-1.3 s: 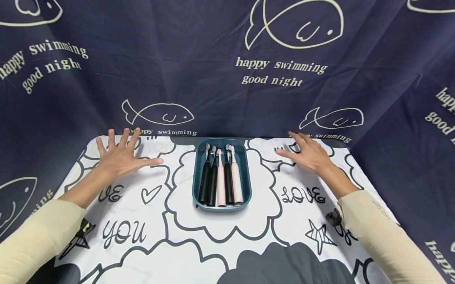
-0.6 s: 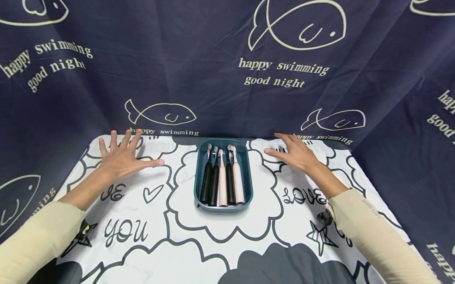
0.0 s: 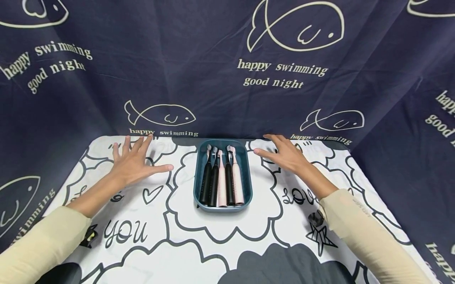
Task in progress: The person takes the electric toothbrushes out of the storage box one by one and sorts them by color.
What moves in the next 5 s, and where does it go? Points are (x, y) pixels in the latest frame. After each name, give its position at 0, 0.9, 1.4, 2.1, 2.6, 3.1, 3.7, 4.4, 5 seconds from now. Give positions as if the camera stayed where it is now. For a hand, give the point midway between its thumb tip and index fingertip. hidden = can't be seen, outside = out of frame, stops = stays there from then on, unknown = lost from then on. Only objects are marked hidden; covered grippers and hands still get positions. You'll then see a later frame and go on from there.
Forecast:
left hand: (164, 150) (180, 156) (189, 160) (195, 163) unknown
right hand: (265, 141) (256, 145) (255, 146) (251, 147) (250, 147) unknown

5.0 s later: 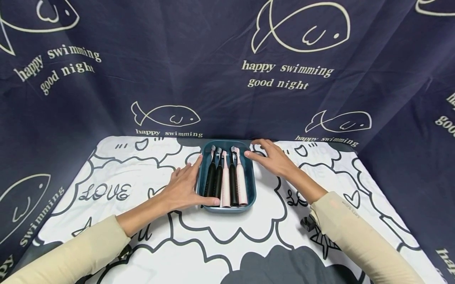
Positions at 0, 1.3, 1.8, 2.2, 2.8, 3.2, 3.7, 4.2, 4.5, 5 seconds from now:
pink electric toothbrush: (240, 179) (240, 179) (240, 179) (240, 179) (241, 179) (241, 179) (242, 178) (245, 173) (248, 166) (248, 162)
right hand: (254, 148) (248, 153) (245, 159) (244, 161) (242, 163) (243, 162) (243, 160) (248, 155) (253, 147) (255, 144)

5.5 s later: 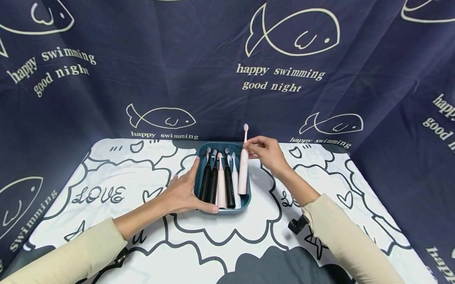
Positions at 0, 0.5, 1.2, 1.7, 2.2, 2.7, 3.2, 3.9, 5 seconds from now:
pink electric toothbrush: (244, 163) (244, 162) (248, 153) (254, 146) (260, 143) (265, 141) (271, 140) (280, 137) (286, 135)
right hand: (250, 145) (252, 143) (258, 134) (265, 128) (271, 125) (276, 124) (281, 123) (290, 123) (296, 123)

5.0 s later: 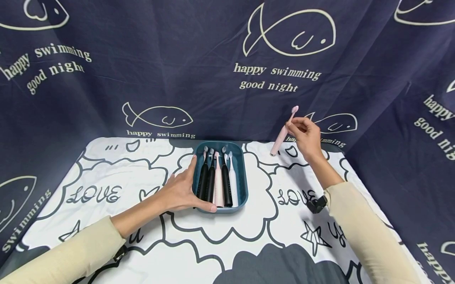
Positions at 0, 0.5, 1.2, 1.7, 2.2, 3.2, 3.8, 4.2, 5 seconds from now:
right hand: (293, 123) (288, 120) (282, 121) (282, 122) (283, 124) (286, 133) (281, 139) (276, 142) (263, 147)

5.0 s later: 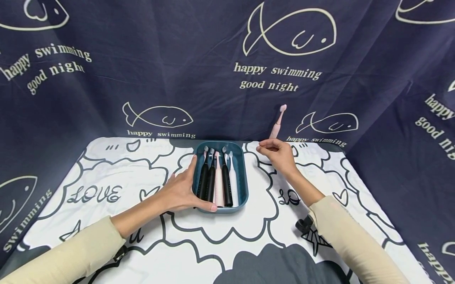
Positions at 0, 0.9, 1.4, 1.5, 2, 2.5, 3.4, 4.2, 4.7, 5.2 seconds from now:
right hand: (263, 146) (251, 147) (244, 147) (242, 148) (233, 153) (227, 155) (223, 163) (223, 170) stops

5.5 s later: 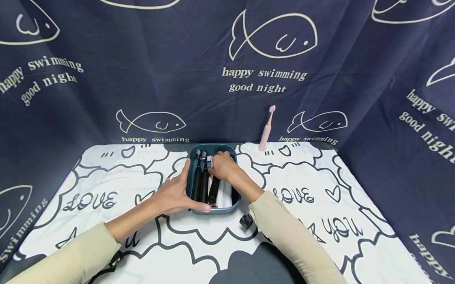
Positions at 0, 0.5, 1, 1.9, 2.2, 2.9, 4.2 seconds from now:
pink electric toothbrush: (210, 184) (210, 183) (212, 181) (212, 179) (212, 177) (212, 177) (225, 165)
right hand: (216, 174) (218, 168) (216, 167) (215, 162) (218, 159) (216, 159) (233, 146)

